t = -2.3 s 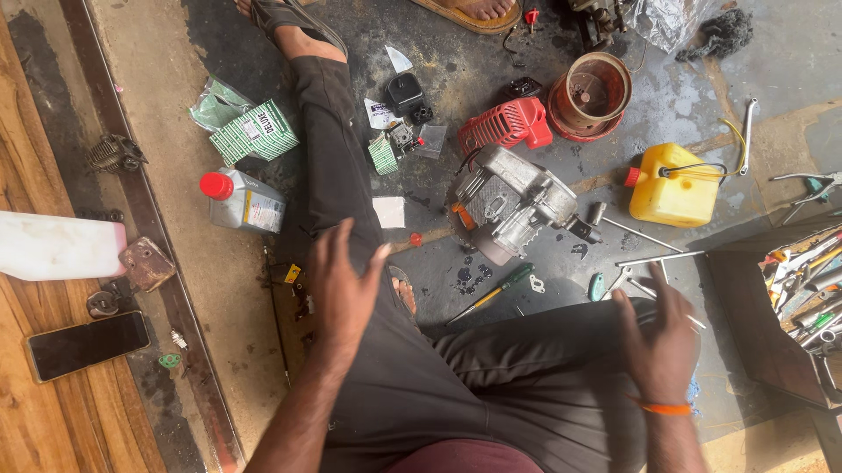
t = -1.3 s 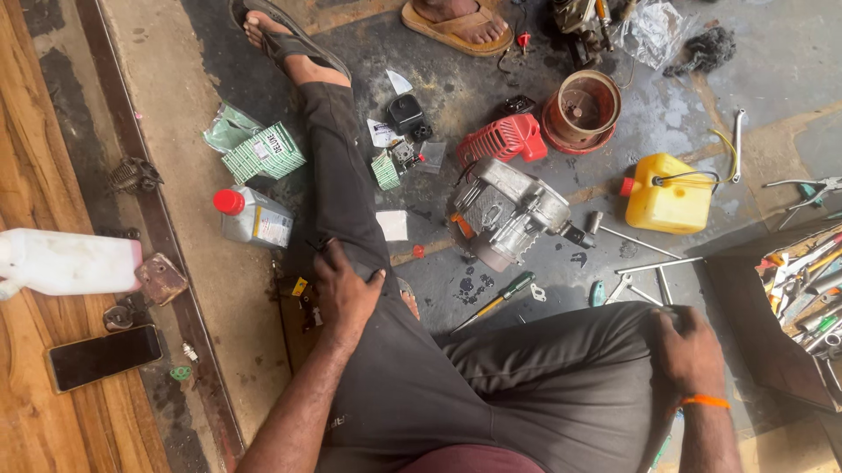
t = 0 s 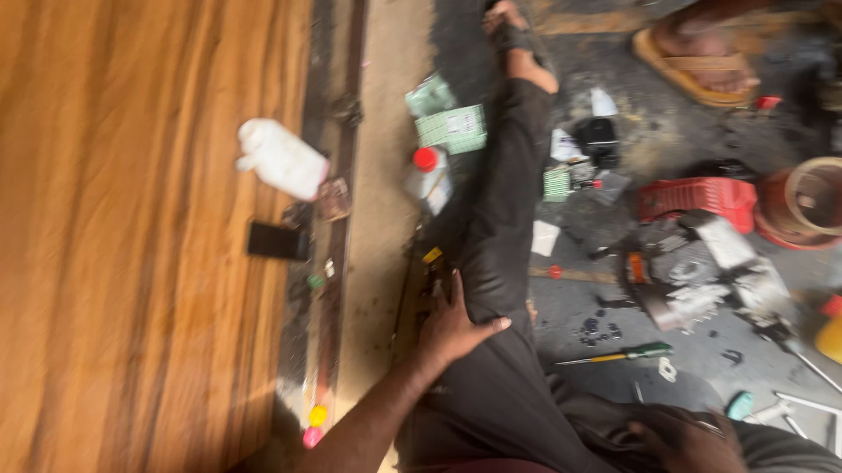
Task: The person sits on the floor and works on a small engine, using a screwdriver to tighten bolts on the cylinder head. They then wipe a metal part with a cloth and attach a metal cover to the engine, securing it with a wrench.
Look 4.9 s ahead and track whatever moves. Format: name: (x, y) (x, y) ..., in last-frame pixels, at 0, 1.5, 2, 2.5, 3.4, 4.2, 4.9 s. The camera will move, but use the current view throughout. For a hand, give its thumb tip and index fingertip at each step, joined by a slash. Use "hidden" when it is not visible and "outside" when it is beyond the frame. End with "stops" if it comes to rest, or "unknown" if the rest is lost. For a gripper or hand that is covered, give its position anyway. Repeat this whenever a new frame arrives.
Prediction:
rusty metal muffler cover: (334, 198) (448, 266) (662, 439) outside outside outside outside
left hand: (503, 326)/(465, 281) (413, 250)/(463, 252) (679, 406)/(719, 441) (757, 454)/outside outside (646, 403)/(631, 394) (611, 407)/(591, 382)
right hand: (631, 423)/(627, 409) (764, 457)/(794, 452) (720, 460)/(739, 403) outside outside outside outside

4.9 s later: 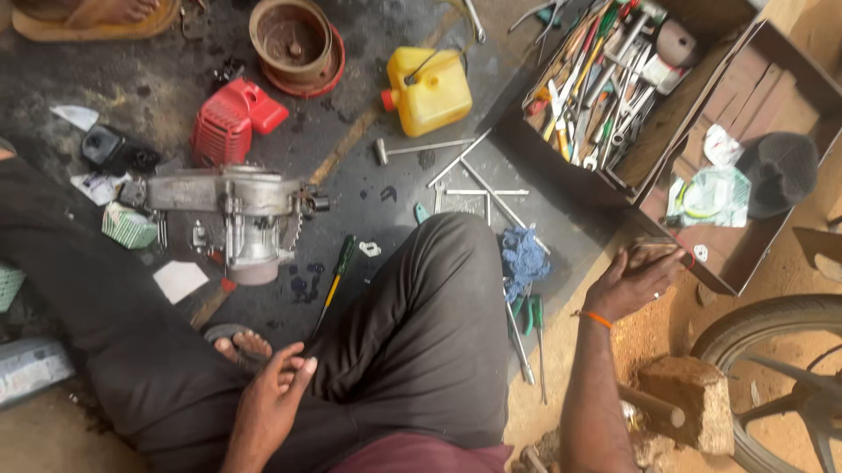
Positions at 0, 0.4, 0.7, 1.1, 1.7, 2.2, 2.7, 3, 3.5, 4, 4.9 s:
rusty metal muffler cover: (651, 254) (570, 240) (646, 247) (667, 259) (587, 253) (441, 289) (407, 302) hidden hidden hidden (511, 296)
blue cloth rag: (524, 259) (524, 259) (524, 259) (524, 259) (524, 259) (525, 259) (552, 238) (505, 257) (527, 289) (534, 276) (548, 301)
left hand: (314, 360)/(301, 346) (313, 358)/(294, 340) (313, 359)/(295, 344) (317, 363)/(297, 343) (338, 331)/(337, 330) (407, 272)/(439, 256) (372, 268)/(418, 253) (478, 258)/(496, 250) (513, 282)/(519, 291) (495, 254)/(524, 255) (495, 243)/(522, 238)
right hand: (606, 251)/(646, 247) (570, 245)/(609, 229) (608, 248)/(652, 240) (625, 258)/(675, 257) (612, 255)/(578, 241) (543, 250)/(537, 245) (545, 247)/(549, 234) (486, 292)/(499, 265) (519, 293)/(532, 277) (521, 279)/(536, 247) (546, 299)/(542, 281)

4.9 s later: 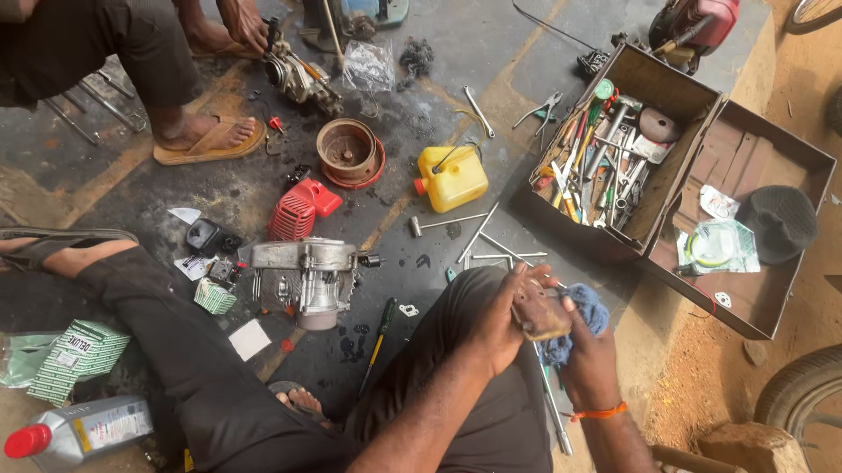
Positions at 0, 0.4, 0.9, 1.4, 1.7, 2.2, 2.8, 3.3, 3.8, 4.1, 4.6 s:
rusty metal muffler cover: (541, 313) (533, 323) (524, 334) (528, 334) (531, 333) (531, 325) (528, 322) (526, 320) (513, 291) (490, 324) (443, 381)
blue cloth rag: (579, 322) (512, 304) (540, 299) (540, 315) (553, 294) (578, 318) (539, 320) (559, 313) (522, 329) (559, 323) (578, 337)
left hand: (517, 266)/(541, 263) (501, 254)/(532, 270) (511, 260)/(536, 290) (521, 266)/(537, 289) (550, 286)/(534, 310) (524, 265)/(528, 285) (531, 269)/(532, 272) (527, 273)/(526, 275) (522, 272)/(518, 267) (461, 263)/(488, 269) (391, 312)/(445, 296)
right hand: (572, 309)/(566, 297) (513, 318)/(519, 293) (555, 286)/(555, 273) (538, 319)/(548, 298) (545, 294)/(552, 278) (580, 304)/(579, 300) (549, 330)/(554, 305) (565, 332)/(565, 307) (537, 356)/(533, 332) (558, 323)/(575, 304) (508, 371)/(492, 327)

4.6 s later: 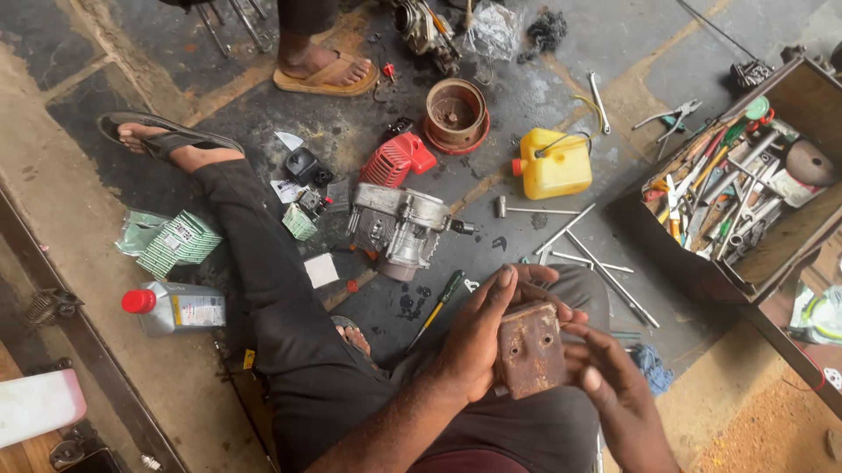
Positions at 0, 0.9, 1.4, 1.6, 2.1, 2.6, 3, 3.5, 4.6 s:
rusty metal muffler cover: (531, 349) (437, 348) (378, 307) (372, 313) (392, 310) (392, 310) (392, 310) (408, 316) (417, 335)
small dark bolts: hidden hidden hidden hidden hidden (242, 327) (396, 330) (443, 310) (426, 330)
left hand: (503, 268)/(552, 274) (328, 405)/(293, 397) (244, 423)/(244, 427) (220, 368)/(216, 374) (246, 313)/(246, 315) (252, 333)/(244, 334) (399, 345)/(391, 342) (400, 302)/(381, 287) (416, 341)/(407, 337)
right hand: (583, 371)/(575, 326) (446, 359)/(449, 346) (374, 312)/(394, 294) (380, 316)/(383, 308) (515, 320)/(527, 286) (374, 342)/(366, 335) (406, 327)/(393, 330) (439, 309)/(450, 317) (442, 332)/(441, 330)

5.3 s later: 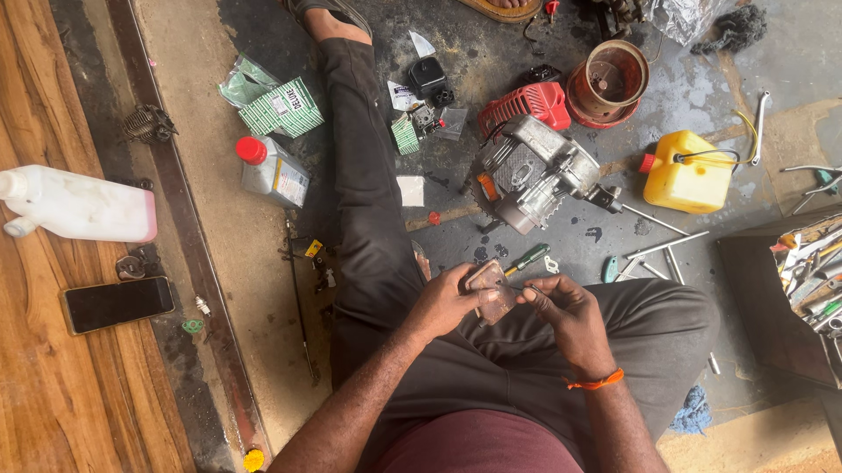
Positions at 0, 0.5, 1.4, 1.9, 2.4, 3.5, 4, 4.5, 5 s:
rusty metal muffler cover: (491, 292) (499, 298) (516, 308) (501, 306) (502, 291) (522, 283) (556, 242) (552, 212) (561, 226)
left hand: (493, 292)/(481, 282) (504, 294)/(501, 269) (509, 330)/(529, 300) (487, 295)/(489, 278) (494, 280)/(484, 271) (519, 275)/(511, 264) (556, 255)/(509, 206) (538, 217)/(518, 197) (552, 227)/(520, 208)
right hand: (530, 295)/(528, 292) (517, 299)/(528, 296) (528, 326)/(564, 307) (548, 313)/(550, 294) (504, 319)/(506, 305) (523, 307)/(549, 264) (573, 248)/(565, 219) (566, 213)/(563, 176) (574, 226)/(573, 190)

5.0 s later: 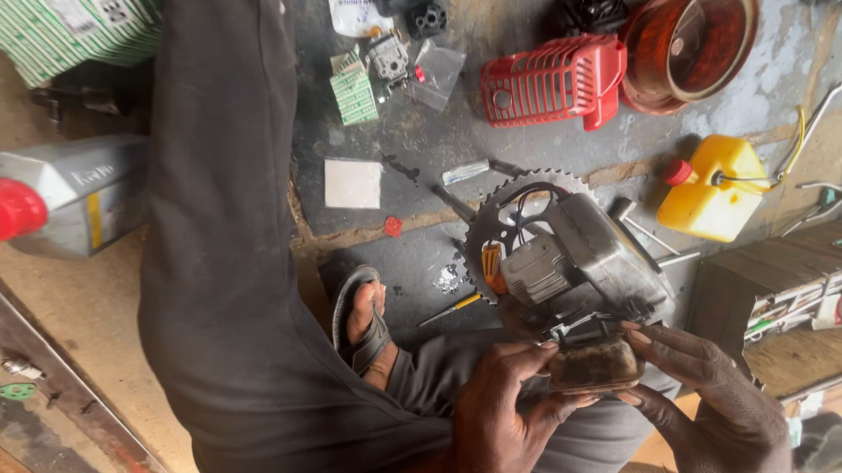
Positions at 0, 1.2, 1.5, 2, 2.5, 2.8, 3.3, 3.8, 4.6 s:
rusty metal muffler cover: (593, 364) (598, 353) (599, 350) (599, 333) (596, 330) (601, 346) (609, 334) (612, 331) (600, 327)
left hand: (590, 400)/(547, 347) (596, 392)/(554, 342) (593, 389)/(548, 333) (596, 374)/(575, 345) (580, 357)/(589, 345) (594, 359)/(583, 330) (600, 349)/(600, 333) (601, 348)/(603, 331) (591, 332)/(587, 321)
right hand: (620, 397)/(641, 345) (635, 389)/(651, 332) (634, 381)/(665, 324) (637, 357)/(650, 342) (610, 311)/(652, 338) (642, 350)/(658, 338) (633, 321)/(660, 310) (637, 311)/(676, 313) (622, 308)/(660, 304)

